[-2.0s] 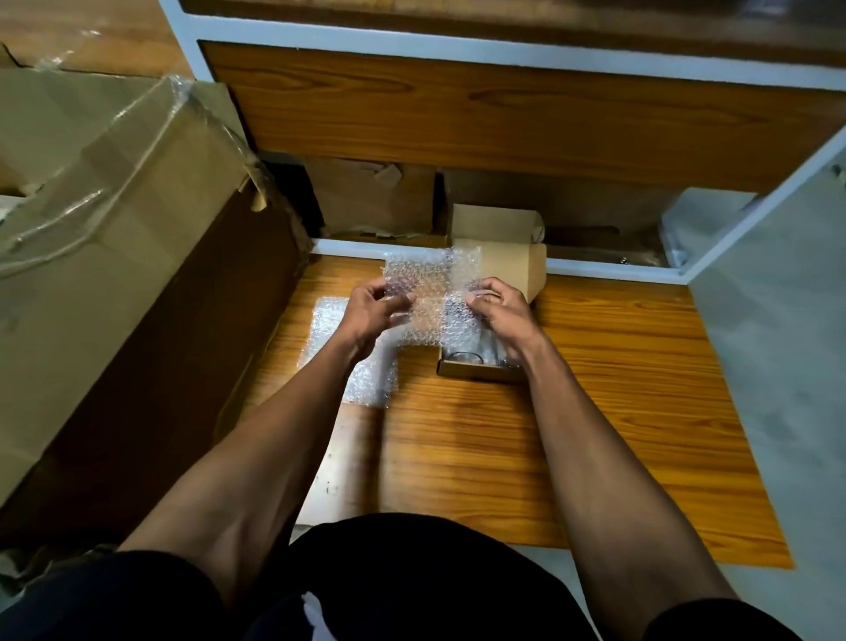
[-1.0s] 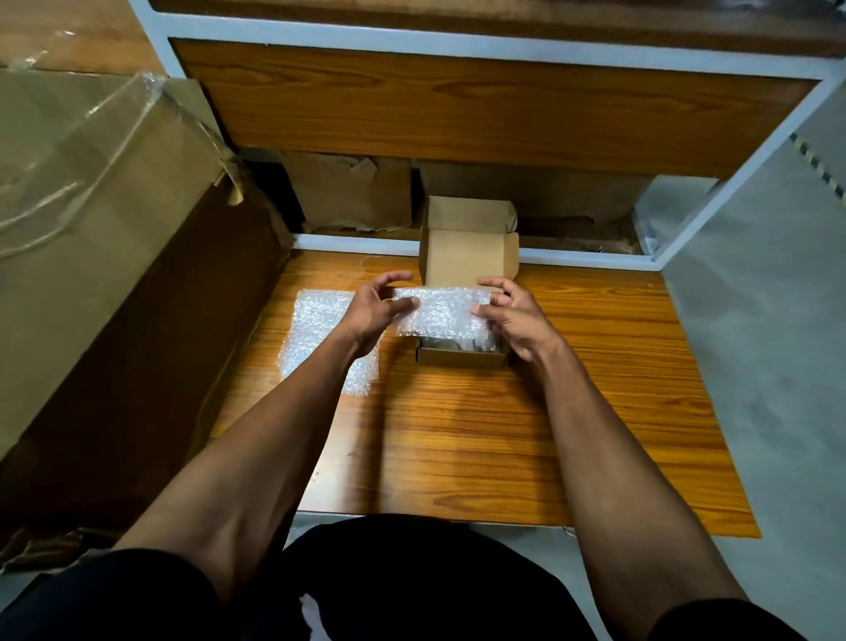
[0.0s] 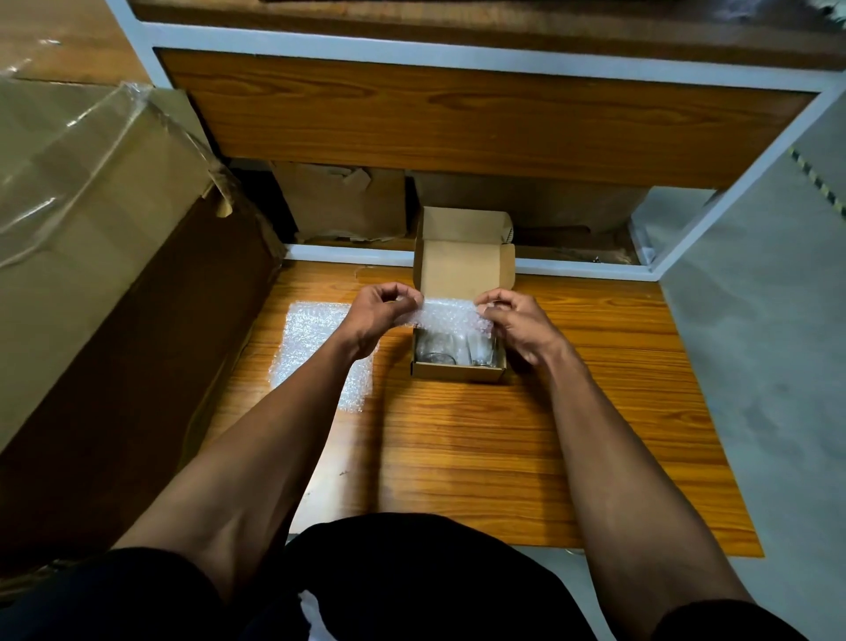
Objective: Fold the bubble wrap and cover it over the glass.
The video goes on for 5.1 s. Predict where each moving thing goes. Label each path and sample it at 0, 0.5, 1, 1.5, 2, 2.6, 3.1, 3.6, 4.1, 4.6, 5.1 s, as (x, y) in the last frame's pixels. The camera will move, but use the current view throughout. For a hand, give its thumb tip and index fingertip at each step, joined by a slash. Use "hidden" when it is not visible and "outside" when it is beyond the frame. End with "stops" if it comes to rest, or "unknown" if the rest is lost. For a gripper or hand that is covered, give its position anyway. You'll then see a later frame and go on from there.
clear bubble wrap sheet: (449, 316) (449, 310) (455, 310) (481, 318) (493, 322) (496, 332) (494, 335) (495, 333) (488, 332) stops
left hand: (419, 301)/(420, 299) (422, 312)/(420, 304) (431, 306)/(429, 300) (471, 300)/(462, 282) (487, 317)/(480, 272) (482, 315)/(491, 300) (486, 311)/(494, 296) (487, 307)/(495, 297) (480, 312)/(489, 307) (487, 326)/(490, 309) (493, 335)/(490, 308)
right hand: (481, 313)/(476, 305) (482, 321)/(477, 310) (485, 320)/(486, 311) (500, 351)/(493, 314) (500, 332)/(500, 326) (503, 335)/(500, 323) (510, 340)/(503, 325) (498, 343)/(507, 317) (488, 332)/(500, 326) (500, 336)/(504, 330) (496, 339)/(499, 328)

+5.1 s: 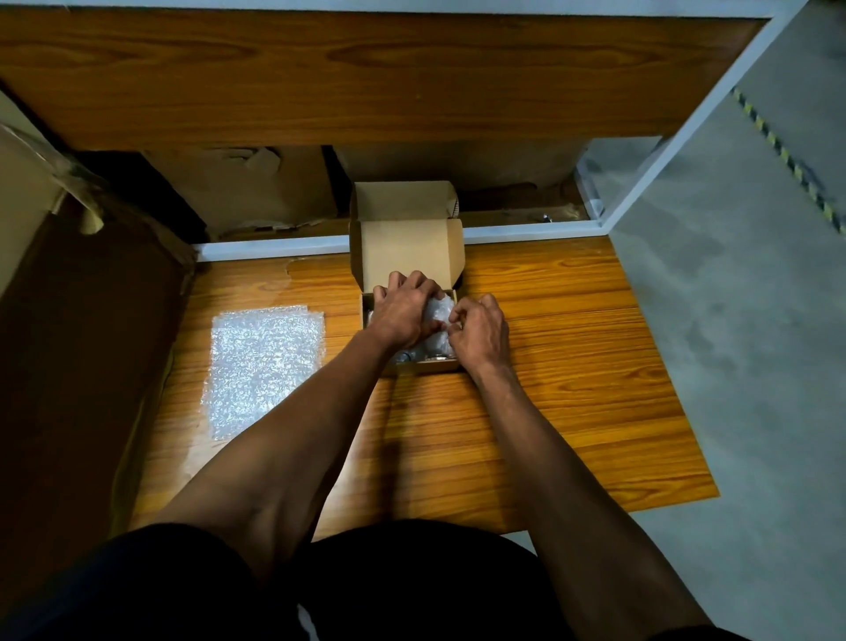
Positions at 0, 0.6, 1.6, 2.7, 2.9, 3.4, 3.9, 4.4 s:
clear bubble wrap sheet: (442, 324) (442, 323) (443, 324) (429, 320) (428, 319) (422, 317) (406, 319) (443, 325)
clear bubble wrap sheet: (264, 369) (264, 369) (264, 369) (264, 369) (264, 369) (264, 369) (264, 369) (284, 373)
left hand: (446, 324)/(440, 294) (445, 324)/(439, 295) (446, 333)/(441, 297) (406, 330)/(395, 301) (395, 333)/(375, 311) (374, 338)/(366, 323) (349, 324)/(347, 308) (281, 348)/(283, 321)
right hand: (451, 328)/(452, 316) (453, 335)/(455, 327) (450, 339)/(454, 328) (425, 334)/(438, 303) (423, 334)/(438, 304) (417, 338)/(433, 307) (408, 328)/(411, 300) (317, 341)/(304, 322)

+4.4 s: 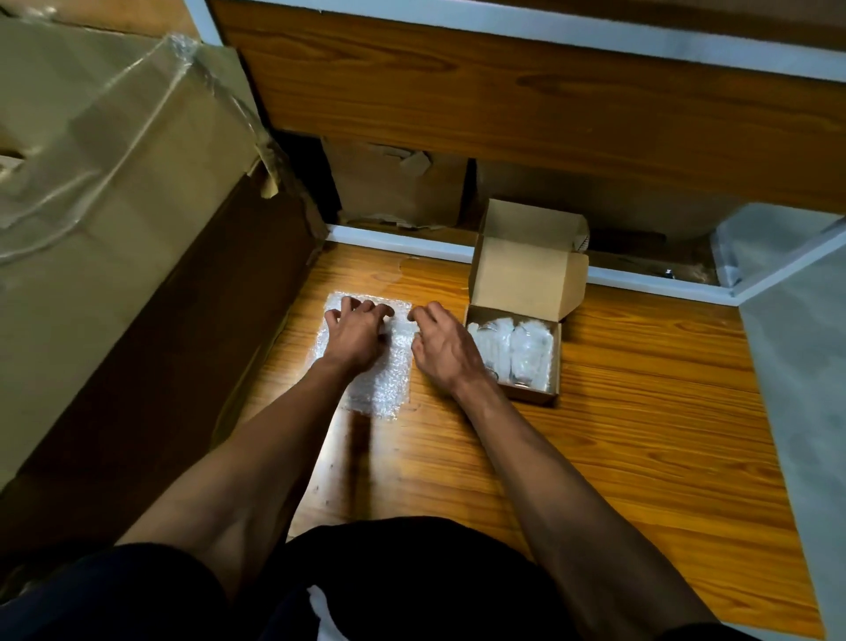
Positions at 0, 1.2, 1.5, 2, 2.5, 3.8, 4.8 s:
clear bubble wrap sheet: (377, 359) (470, 319) (489, 332) (504, 366) (511, 364) (534, 334) (528, 322)
left hand: (382, 336)/(389, 312) (438, 284)/(430, 285) (453, 306)/(447, 299) (441, 317)/(465, 330) (472, 332)/(472, 313) (483, 328)/(492, 324) (490, 319)/(493, 299)
right hand: (421, 339)/(413, 318) (498, 311)/(516, 296) (516, 332)/(529, 311) (561, 350)/(545, 349) (551, 362)/(558, 329) (571, 348)/(566, 335) (554, 336)/(560, 313)

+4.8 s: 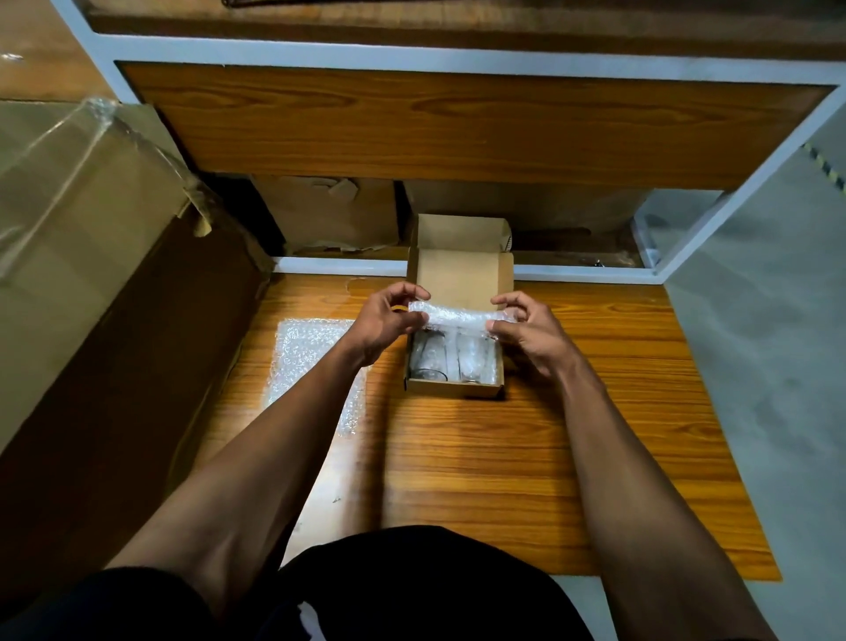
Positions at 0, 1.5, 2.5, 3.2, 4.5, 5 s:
left hand: (427, 321)/(427, 302) (428, 334)/(427, 323) (443, 347)/(437, 321) (446, 351)/(441, 333) (450, 356)/(444, 327) (450, 358)/(441, 327)
right hand: (488, 328)/(491, 306) (467, 338)/(476, 320) (464, 344)/(476, 326) (464, 346)/(491, 336) stops

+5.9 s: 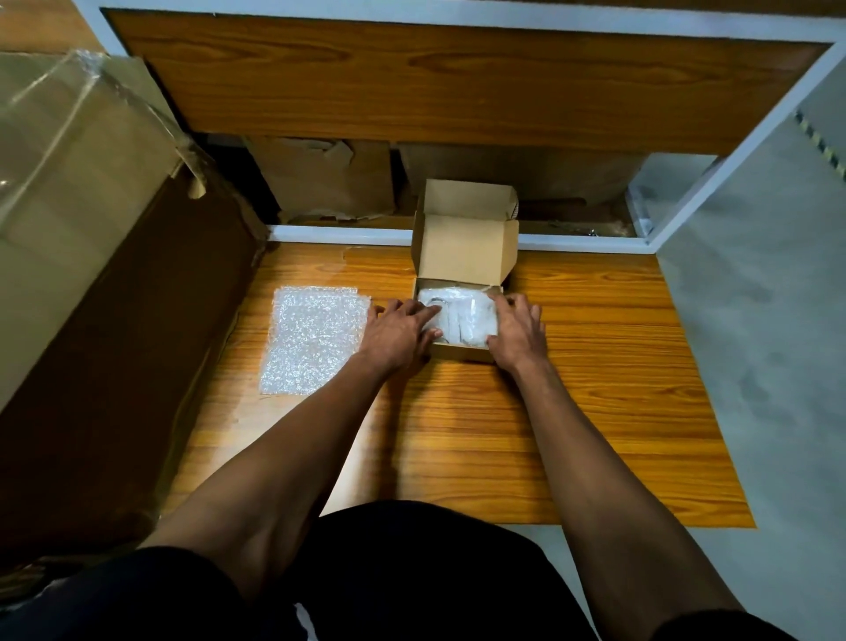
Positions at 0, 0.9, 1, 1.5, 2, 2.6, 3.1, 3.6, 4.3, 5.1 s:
clear bubble wrap sheet: (315, 340) (315, 340) (315, 340) (315, 340) (340, 344) (332, 348) (340, 336) (402, 324) (435, 330) (438, 324)
left hand: (439, 330)/(435, 303) (439, 326)/(430, 296) (437, 326)/(429, 297) (355, 350)/(343, 331) (331, 335)/(328, 291) (354, 317)/(347, 312) (345, 303)/(347, 305) (359, 290)/(357, 296) (371, 315)/(391, 307) (391, 315)/(391, 299)
right hand: (490, 339)/(494, 291) (482, 343)/(501, 307) (481, 343)/(504, 299) (409, 340)/(409, 329) (360, 362)/(362, 336) (369, 352)/(366, 325) (369, 325)/(374, 313) (427, 327)/(447, 309) (505, 311)/(486, 312) (484, 316)/(484, 300)

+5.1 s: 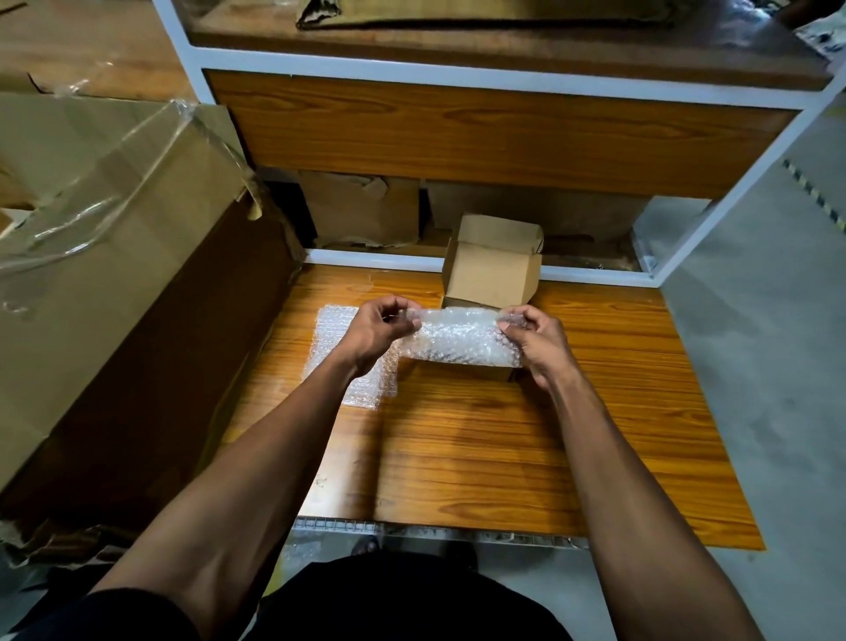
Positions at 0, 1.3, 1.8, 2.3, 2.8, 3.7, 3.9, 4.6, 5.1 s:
clear bubble wrap sheet: (460, 336) (458, 313) (461, 312) (474, 344) (474, 353) (461, 352) (461, 352) (468, 354) (477, 356)
left hand: (418, 326)/(419, 312) (414, 314)/(417, 307) (411, 303)/(422, 309) (439, 338)/(444, 330) (437, 347)/(441, 345) (449, 365)/(444, 344) (442, 357)/(442, 346) (442, 360)/(437, 349) (456, 364)/(450, 345)
right hand: (502, 329)/(502, 316) (502, 325)/(497, 316) (511, 318)/(497, 322) (511, 356)/(504, 344) (510, 360)/(503, 356) (470, 356)/(469, 341) (471, 358)/(471, 348) (489, 365)/(490, 360) (506, 385)/(503, 366)

